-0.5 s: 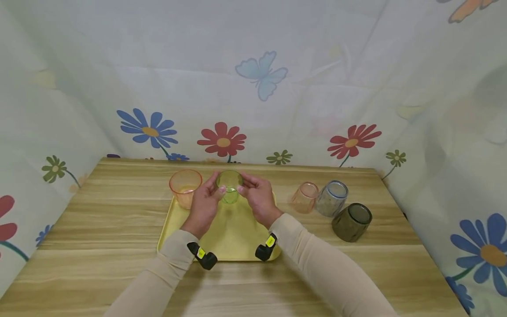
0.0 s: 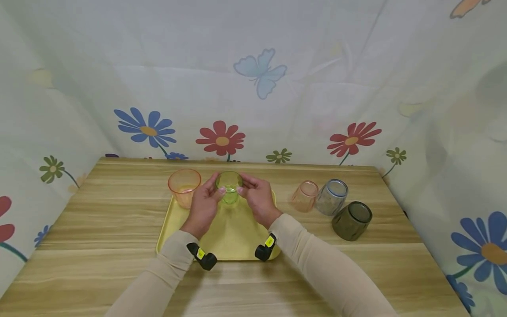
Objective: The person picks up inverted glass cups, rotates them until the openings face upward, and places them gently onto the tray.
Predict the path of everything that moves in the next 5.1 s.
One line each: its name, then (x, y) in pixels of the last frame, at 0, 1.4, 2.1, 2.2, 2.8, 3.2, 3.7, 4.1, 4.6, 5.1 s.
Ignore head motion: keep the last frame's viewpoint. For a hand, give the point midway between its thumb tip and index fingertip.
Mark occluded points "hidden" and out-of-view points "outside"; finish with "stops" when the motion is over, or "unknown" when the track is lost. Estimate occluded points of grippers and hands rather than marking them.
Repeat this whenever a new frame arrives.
left hand: (218, 178) (216, 182) (215, 181) (215, 180) (231, 190) (235, 199) (225, 210) (206, 213) (189, 221) (182, 221)
right hand: (234, 180) (232, 183) (232, 182) (232, 182) (231, 188) (233, 192) unknown

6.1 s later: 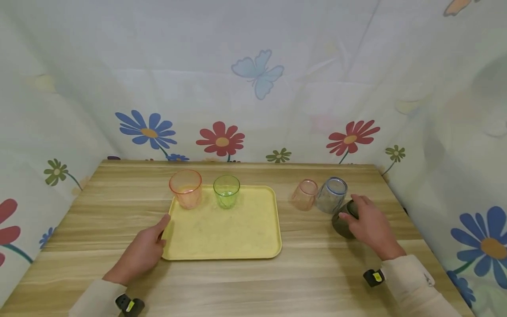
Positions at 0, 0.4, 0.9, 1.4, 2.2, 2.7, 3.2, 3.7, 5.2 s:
dark olive glass cup: (345, 220) (347, 221) (348, 222) (347, 224) (338, 224) (330, 225) (319, 222) (310, 221) (277, 223)
right hand: (339, 204) (340, 205) (339, 204) (336, 204) (327, 202) (318, 201) (306, 200) (296, 198) (264, 198)

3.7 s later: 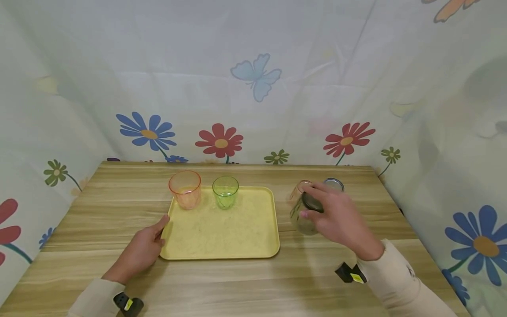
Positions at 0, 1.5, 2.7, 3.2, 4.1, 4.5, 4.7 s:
dark olive glass cup: (306, 214) (276, 210) (256, 211) (246, 211) (230, 210) (222, 211) (219, 211)
right hand: (294, 198) (262, 197) (242, 198) (232, 199) (216, 200) (207, 201) (205, 201)

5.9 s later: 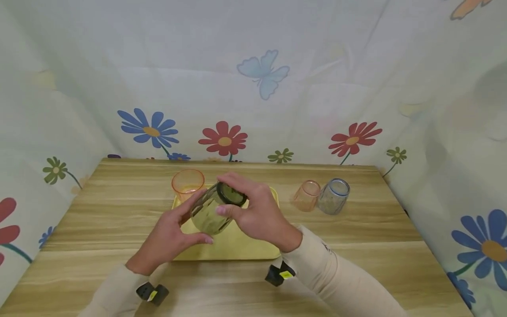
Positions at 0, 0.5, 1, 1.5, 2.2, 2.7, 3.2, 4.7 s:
dark olive glass cup: (216, 209) (219, 202) (220, 201) (224, 194) (227, 199) (235, 186) (249, 179) (265, 168)
left hand: (208, 211) (207, 206) (209, 204) (211, 204) (211, 192) (219, 182) (233, 172) (252, 160)
right hand: (212, 193) (222, 185) (223, 190) (210, 214) (220, 200) (244, 176) (260, 168) (275, 158)

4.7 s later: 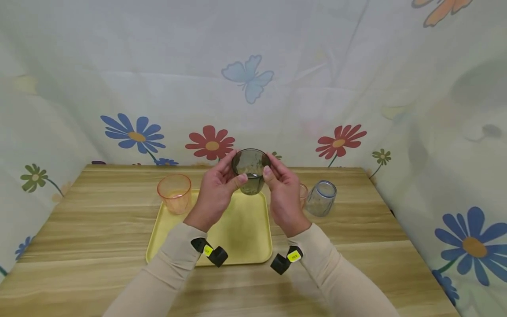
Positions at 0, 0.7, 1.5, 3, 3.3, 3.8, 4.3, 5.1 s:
dark olive glass cup: (251, 171) (252, 174) (252, 180) (253, 188) (252, 189) (252, 191) stops
left hand: (238, 162) (240, 166) (242, 171) (242, 179) (242, 180) (242, 182) (241, 184) (240, 186)
right hand: (261, 160) (261, 164) (260, 170) (261, 177) (260, 177) (260, 179) (260, 181) (258, 183)

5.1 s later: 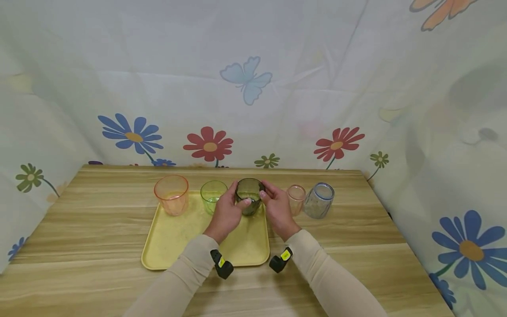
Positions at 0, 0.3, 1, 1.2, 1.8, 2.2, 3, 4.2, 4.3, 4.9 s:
left hand: (238, 187) (238, 187) (248, 197) (244, 205) (204, 223) (173, 233) (155, 233) (146, 239) stops
right hand: (256, 184) (256, 184) (252, 187) (253, 190) (268, 189) (282, 187) (308, 187) (312, 187) stops

